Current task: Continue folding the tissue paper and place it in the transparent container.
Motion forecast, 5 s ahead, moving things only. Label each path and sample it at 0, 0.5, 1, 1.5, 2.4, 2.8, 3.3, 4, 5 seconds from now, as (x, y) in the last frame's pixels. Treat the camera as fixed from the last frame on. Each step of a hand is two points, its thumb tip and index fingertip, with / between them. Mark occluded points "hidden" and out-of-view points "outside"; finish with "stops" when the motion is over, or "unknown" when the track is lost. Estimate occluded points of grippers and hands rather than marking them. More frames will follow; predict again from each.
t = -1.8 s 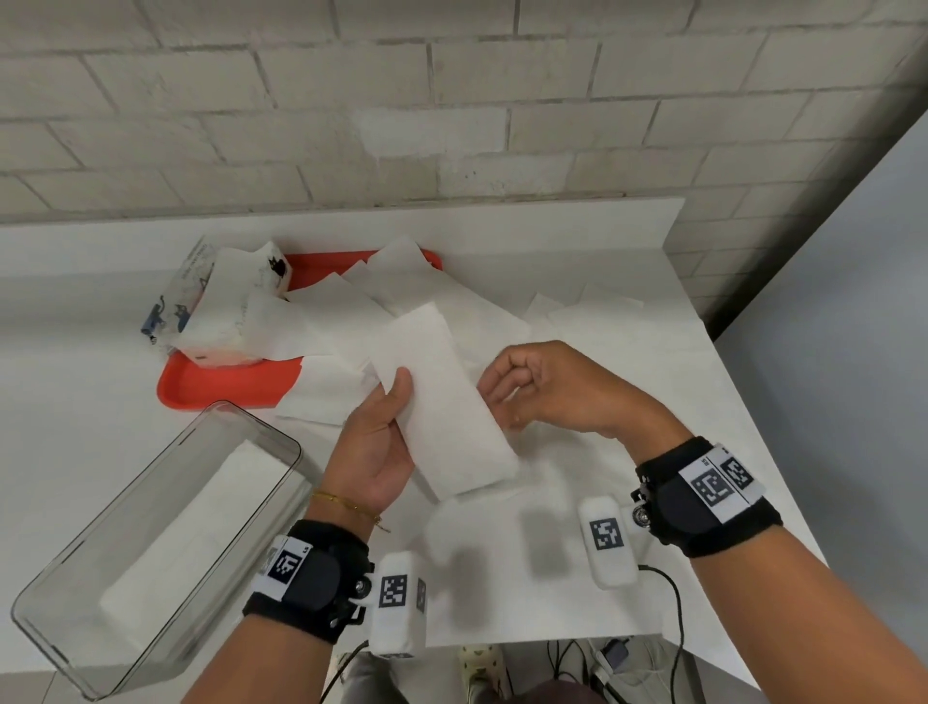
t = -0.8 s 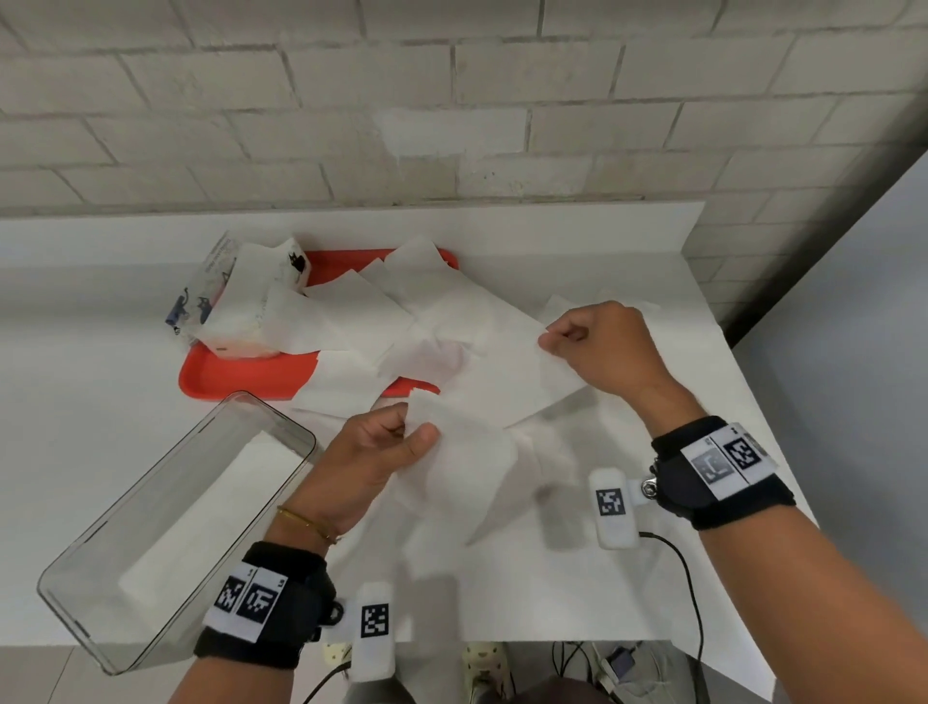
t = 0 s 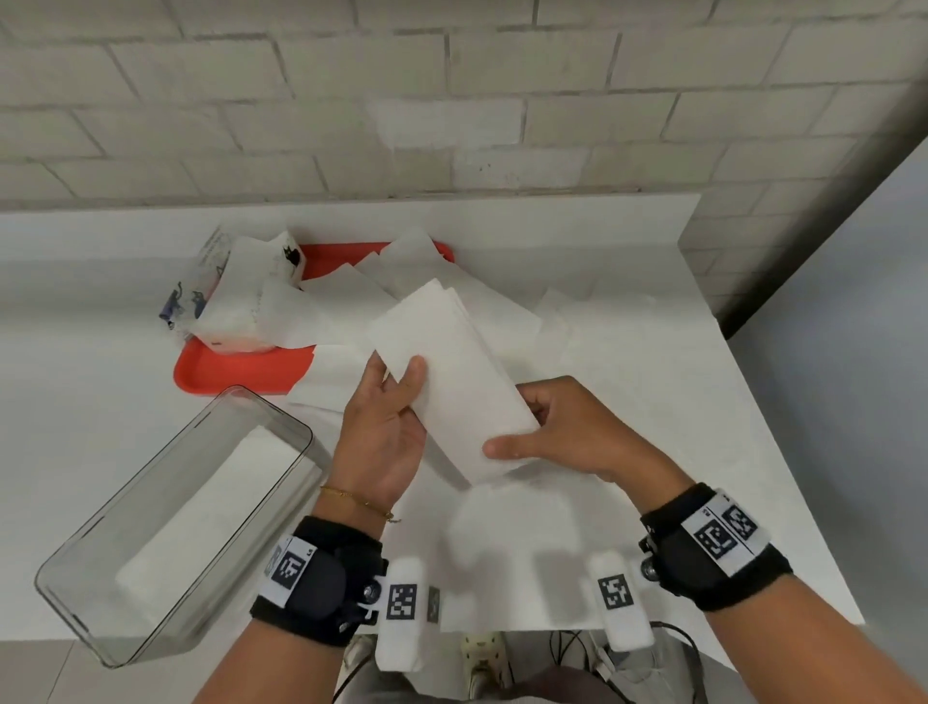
stack of folded white tissues: (452, 382) (456, 465) (459, 461) (449, 471) (447, 464) (329, 479) (185, 517) (208, 513) (205, 521)
left hand: (417, 363)/(417, 339) (426, 492)/(415, 463) (422, 490)/(414, 468) (415, 487)/(411, 466) (415, 471)/(404, 462) (283, 494)/(283, 488) (122, 556)/(112, 543) (136, 577)/(128, 552) (232, 463)/(224, 459)
right hand: (487, 453)/(489, 422) (497, 466)/(500, 441) (488, 473)/(497, 446) (479, 480)/(483, 458) (484, 460)/(482, 445) (393, 427)/(380, 419) (245, 441)/(245, 429) (280, 445)/(267, 444) (422, 394)/(447, 340)

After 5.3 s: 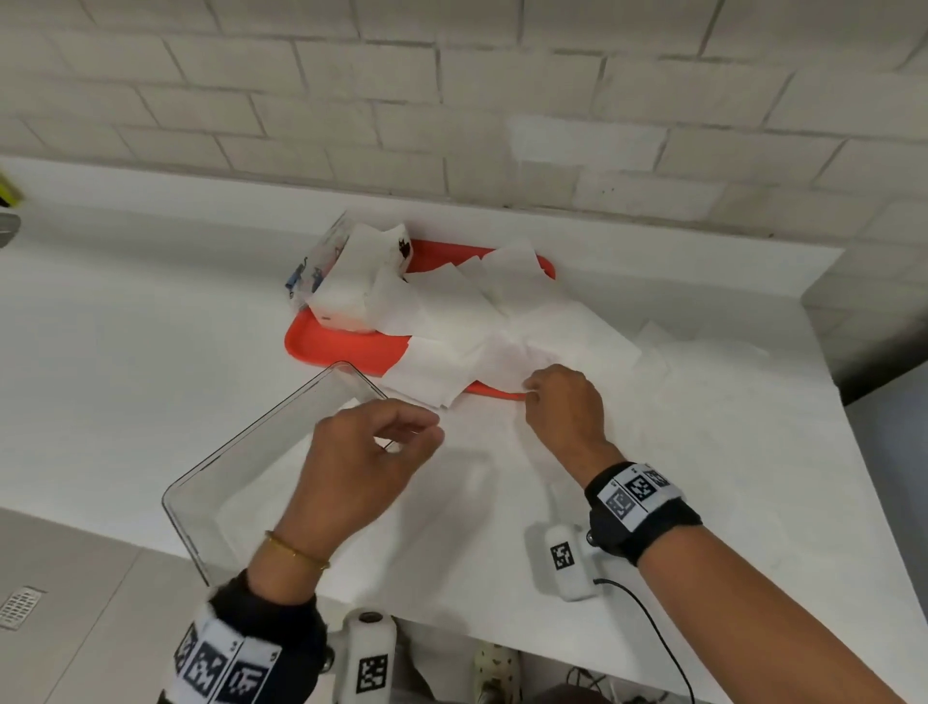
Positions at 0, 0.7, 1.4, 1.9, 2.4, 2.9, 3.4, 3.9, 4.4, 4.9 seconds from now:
white tissues folded into a stack: (573, 345) (611, 419) (614, 502) (575, 470) (576, 517) (557, 524) (568, 535) (567, 546) (571, 549) (598, 570)
white tissue sheet: hidden hidden hidden hidden hidden hidden (791, 602) (821, 652) (829, 662) outside
left hand: (438, 437)/(439, 429) (566, 403)/(561, 380) (554, 479)/(562, 443) (532, 451)/(538, 443) (475, 519)/(518, 495) (539, 531)/(534, 464) (582, 518)/(558, 525) (584, 491)/(581, 510) (591, 499)/(592, 511) (629, 517)/(628, 534)
right hand: (536, 394)/(528, 385) (686, 362)/(670, 367) (629, 416)/(628, 418) (636, 507)/(626, 471) (672, 505)/(652, 498) (617, 518)/(624, 498) (744, 529)/(798, 522) (788, 610)/(852, 651) (819, 662)/(830, 669) (878, 690)/(871, 626)

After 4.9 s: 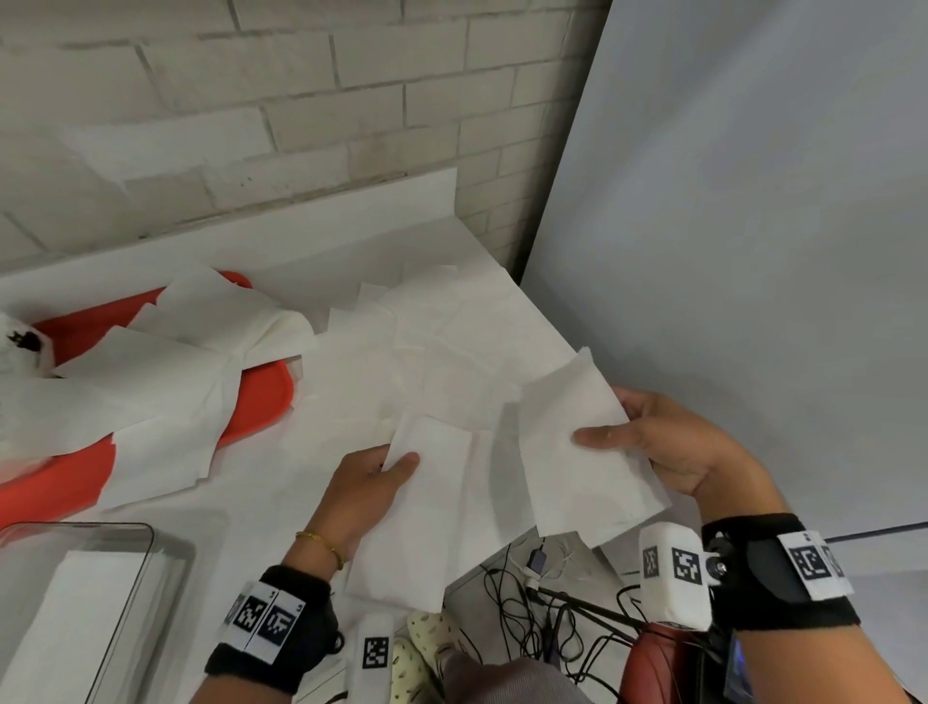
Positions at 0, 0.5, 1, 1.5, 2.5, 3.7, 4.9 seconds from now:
white tissues folded into a stack: (416, 508) (450, 456) (413, 472) (412, 496) (394, 384) (407, 399) (372, 434)
left hand: (416, 451)/(424, 464) (383, 422)/(418, 424) (352, 422)/(387, 420) (410, 472)/(412, 451) (383, 388)/(390, 394) (400, 381)/(402, 369) (354, 460)/(336, 446)
right hand: (581, 445)/(566, 411) (464, 458)/(459, 421) (425, 465)/(432, 440) (404, 382)/(409, 401) (514, 85)/(503, 92) (372, 341)/(375, 344) (405, 439)/(398, 398)

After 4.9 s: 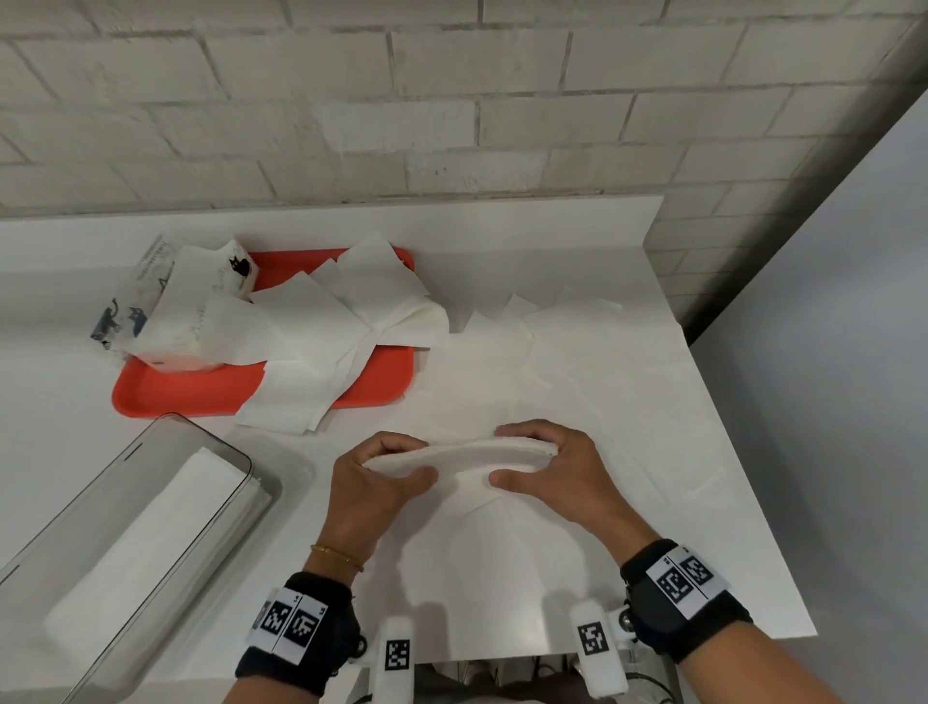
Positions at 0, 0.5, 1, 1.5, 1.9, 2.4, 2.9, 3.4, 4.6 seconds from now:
white tissues folded into a stack: (461, 460) (461, 442) (450, 447) (405, 466) (370, 494) (347, 512) (312, 529) (271, 510) (301, 494)
left hand: (435, 478)/(423, 457) (430, 465)/(420, 439) (426, 469)/(408, 442) (364, 484)/(359, 471) (348, 523)/(329, 497) (333, 544)/(318, 525) (261, 555)/(248, 532) (213, 542)/(196, 518) (238, 523)/(220, 495)
right hand: (491, 481)/(501, 433) (492, 453)/(499, 430) (483, 456)/(489, 435) (448, 468)/(446, 456) (413, 489)/(415, 473) (386, 508)/(385, 494) (373, 481)/(359, 462) (365, 448)/(360, 412) (396, 437)/(387, 398)

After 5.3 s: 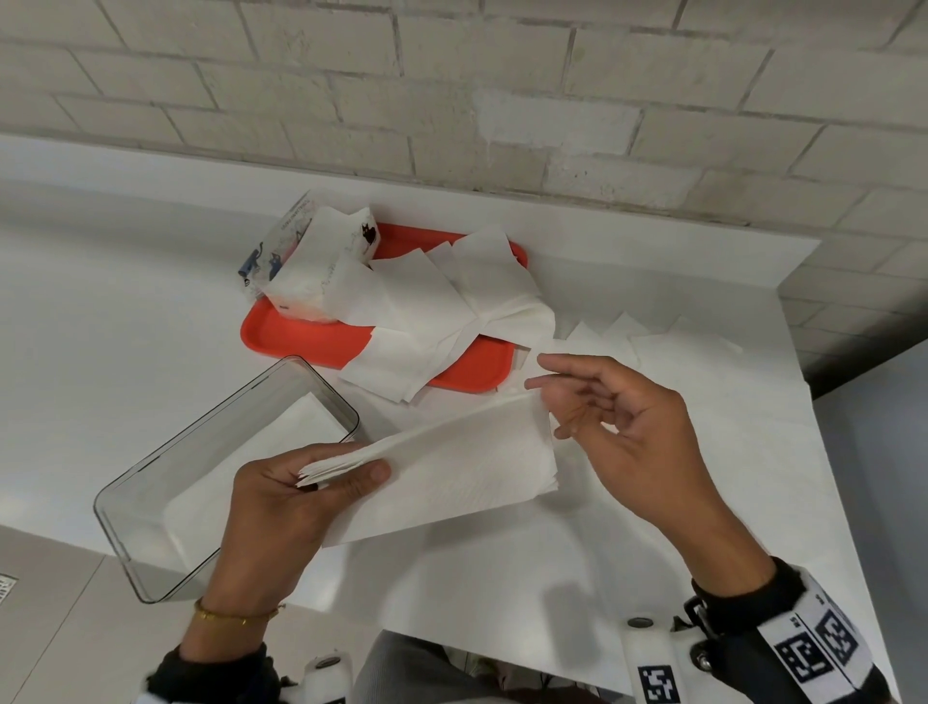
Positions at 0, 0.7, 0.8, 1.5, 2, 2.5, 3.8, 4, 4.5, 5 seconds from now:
white tissues folded into a stack: (442, 467) (454, 462) (454, 462) (477, 454) (465, 467) (420, 476) (436, 473) (447, 466) (466, 471) (470, 472)
left hand: (378, 478)/(371, 447) (392, 470)/(385, 443) (394, 469)/(387, 442) (402, 468)/(398, 439) (396, 488)/(392, 467) (374, 495)/(369, 461) (445, 408)/(462, 417) (446, 401)/(467, 415) (455, 409)/(474, 428) (454, 411)/(476, 431)
right hand: (559, 395)/(547, 363) (554, 416)/(551, 413) (553, 414)/(554, 419) (557, 399)/(576, 362) (552, 394)/(555, 378) (514, 436)/(502, 400) (477, 437)/(480, 408) (489, 445)/(503, 418) (504, 444)/(503, 414) (537, 421)/(538, 423)

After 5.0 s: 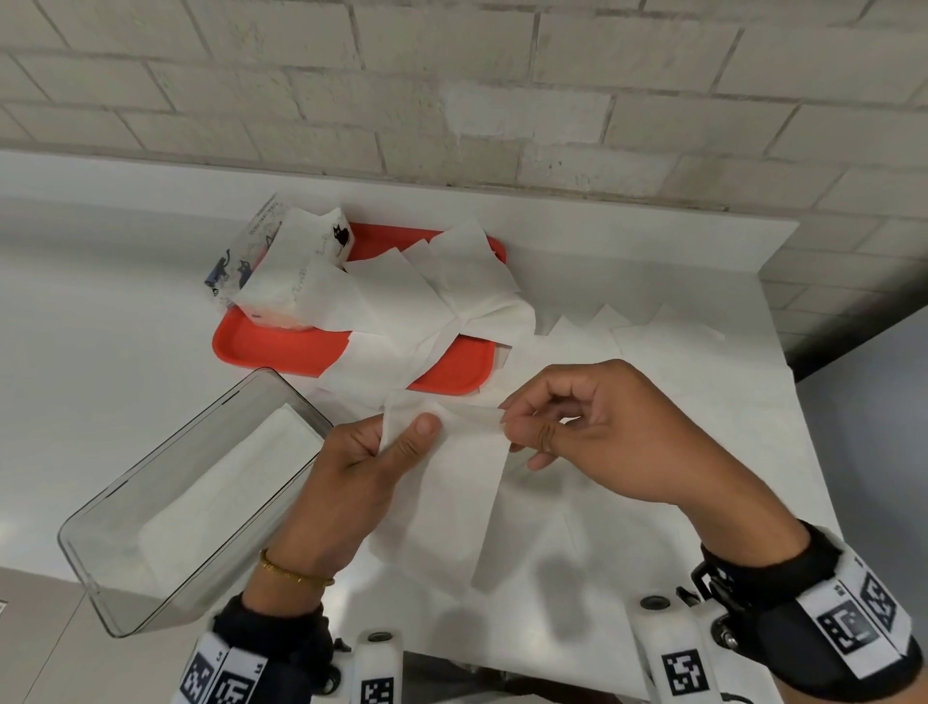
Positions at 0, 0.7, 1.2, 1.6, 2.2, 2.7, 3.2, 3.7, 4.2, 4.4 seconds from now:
white tissues folded into a stack: (439, 491) hidden (142, 687) hidden outside outside outside outside stops
loose white tissue sheet: hidden (367, 367) (367, 367) (367, 367) (367, 367) (367, 367) (367, 367) (367, 367) (371, 345) (373, 318)
left hand: (426, 422)/(451, 441) (434, 430)/(448, 462) (424, 452)/(422, 503) (322, 480)/(333, 530) (145, 523)/(139, 493) (162, 524)/(159, 497) (217, 522)/(220, 482) (267, 462)/(262, 443) (350, 433)/(338, 399) (379, 384)/(285, 318)
right hand: (511, 429)/(513, 431) (488, 443)/(491, 382) (440, 502)/(422, 450) (331, 541)/(315, 502) (272, 423)/(262, 412) (291, 419)/(284, 416) (288, 437)/(280, 434) (420, 405)/(394, 354) (384, 338)/(401, 346) (403, 284)/(387, 277)

